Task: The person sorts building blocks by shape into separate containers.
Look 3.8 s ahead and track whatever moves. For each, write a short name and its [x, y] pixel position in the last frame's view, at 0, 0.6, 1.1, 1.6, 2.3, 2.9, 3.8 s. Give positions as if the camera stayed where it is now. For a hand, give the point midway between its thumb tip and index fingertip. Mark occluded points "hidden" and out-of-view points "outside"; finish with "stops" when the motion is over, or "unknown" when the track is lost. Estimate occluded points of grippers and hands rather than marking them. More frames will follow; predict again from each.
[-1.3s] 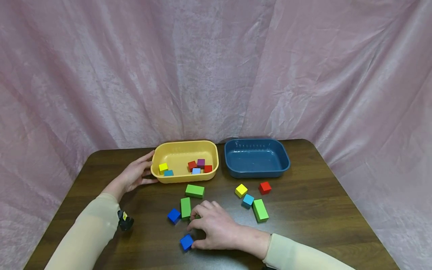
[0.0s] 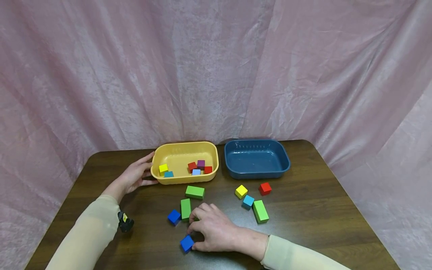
blue cube: [187, 244] [186, 245] [185, 243] [186, 238] [188, 215] [187, 195] [189, 173]
right hand: [188, 240] [187, 241] [187, 239] [187, 234] [190, 213] [190, 194] [192, 173]

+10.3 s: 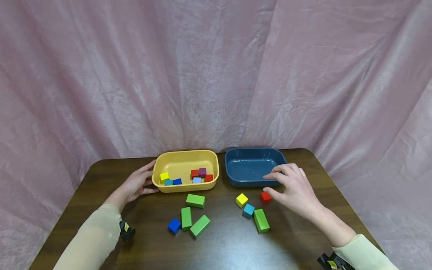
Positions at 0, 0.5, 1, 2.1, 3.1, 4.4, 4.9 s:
red cube: [265, 197] [265, 197] [265, 197] [265, 196] [266, 196] [264, 181] [260, 174]
right hand: [262, 185] [267, 193] [269, 198] [266, 200] [267, 198] [266, 184] [262, 177]

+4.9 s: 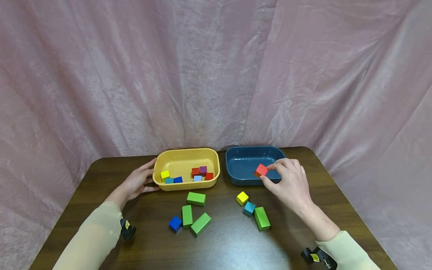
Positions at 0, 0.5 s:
red cube: [261, 171] [255, 164]
right hand: [263, 175] [256, 168]

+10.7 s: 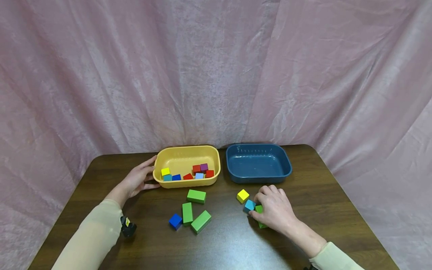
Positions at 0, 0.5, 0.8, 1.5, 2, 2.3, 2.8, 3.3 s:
turquoise cube: [250, 206] [248, 205] [247, 202] [248, 195] [245, 185] [243, 177] [237, 167] [228, 158]
right hand: [251, 208] [250, 206] [249, 203] [250, 196] [247, 187] [244, 180] [239, 169] [229, 159]

